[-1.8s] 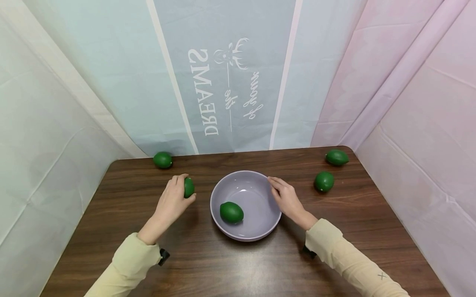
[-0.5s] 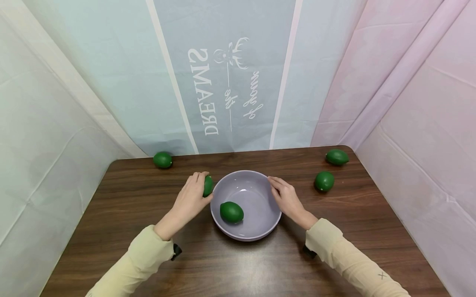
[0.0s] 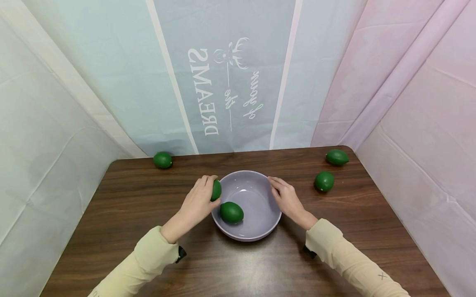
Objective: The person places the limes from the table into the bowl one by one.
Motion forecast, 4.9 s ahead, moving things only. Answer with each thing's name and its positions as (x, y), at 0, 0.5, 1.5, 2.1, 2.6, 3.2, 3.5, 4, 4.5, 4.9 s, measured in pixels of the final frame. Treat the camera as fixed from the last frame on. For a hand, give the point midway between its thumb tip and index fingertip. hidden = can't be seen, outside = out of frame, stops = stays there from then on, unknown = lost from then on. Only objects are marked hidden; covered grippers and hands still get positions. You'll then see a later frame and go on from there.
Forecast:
green lime: (214, 190) (221, 196) (230, 210) (235, 215) (238, 218) (239, 220) (249, 216) (252, 209) stops
left hand: (221, 190) (228, 196) (238, 212) (243, 218) (247, 221) (247, 223) (246, 220) (245, 219) (235, 211) (229, 203)

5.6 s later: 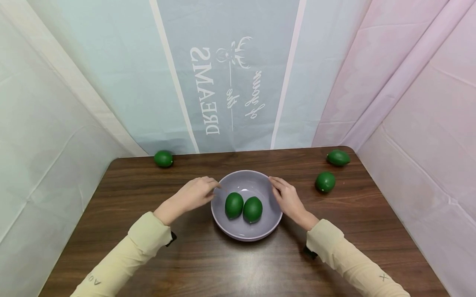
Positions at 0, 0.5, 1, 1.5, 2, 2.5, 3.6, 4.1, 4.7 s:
left hand: (220, 192) (214, 190) (209, 186) (204, 181) (198, 176) (190, 171) (175, 161) (172, 160) (170, 159)

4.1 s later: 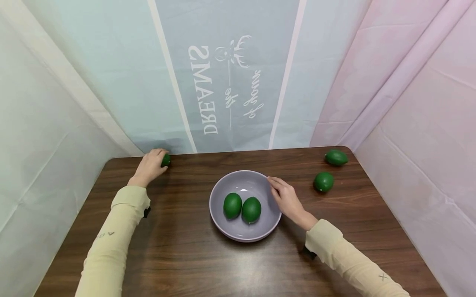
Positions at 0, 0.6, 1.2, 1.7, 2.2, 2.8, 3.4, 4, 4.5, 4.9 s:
green lime: (162, 160) (163, 160) (164, 160) (163, 161) (164, 169) (165, 168) (170, 167) (175, 168) (183, 167) (188, 167)
left hand: (169, 160) (167, 159) (166, 161) (163, 162) (166, 170) (168, 169) (174, 169) (179, 169) (188, 169) (193, 169)

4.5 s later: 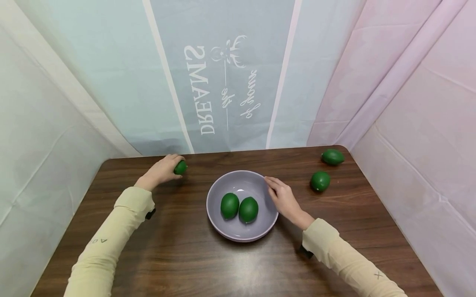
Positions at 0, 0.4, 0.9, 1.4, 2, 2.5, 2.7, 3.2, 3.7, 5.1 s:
green lime: (179, 167) (185, 167) (189, 167) (195, 168) (202, 170) (207, 170) (209, 170) (216, 172) (221, 173) (234, 181)
left hand: (185, 169) (190, 170) (195, 169) (201, 170) (208, 172) (214, 172) (216, 172) (223, 174) (228, 175) (241, 185)

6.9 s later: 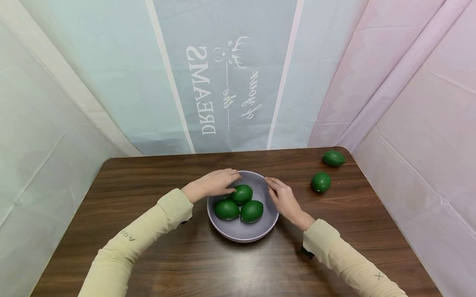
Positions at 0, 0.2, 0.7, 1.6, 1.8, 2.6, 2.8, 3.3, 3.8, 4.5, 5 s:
left hand: (241, 187) (239, 184) (234, 180) (227, 180) stops

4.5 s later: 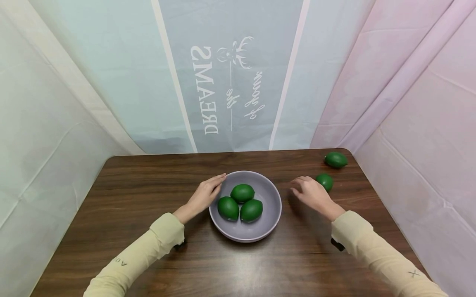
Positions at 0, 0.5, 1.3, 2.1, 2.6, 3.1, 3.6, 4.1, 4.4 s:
right hand: (296, 187) (304, 184) (319, 179) (326, 177) (326, 179) (326, 180) (324, 180) (322, 178) (319, 178)

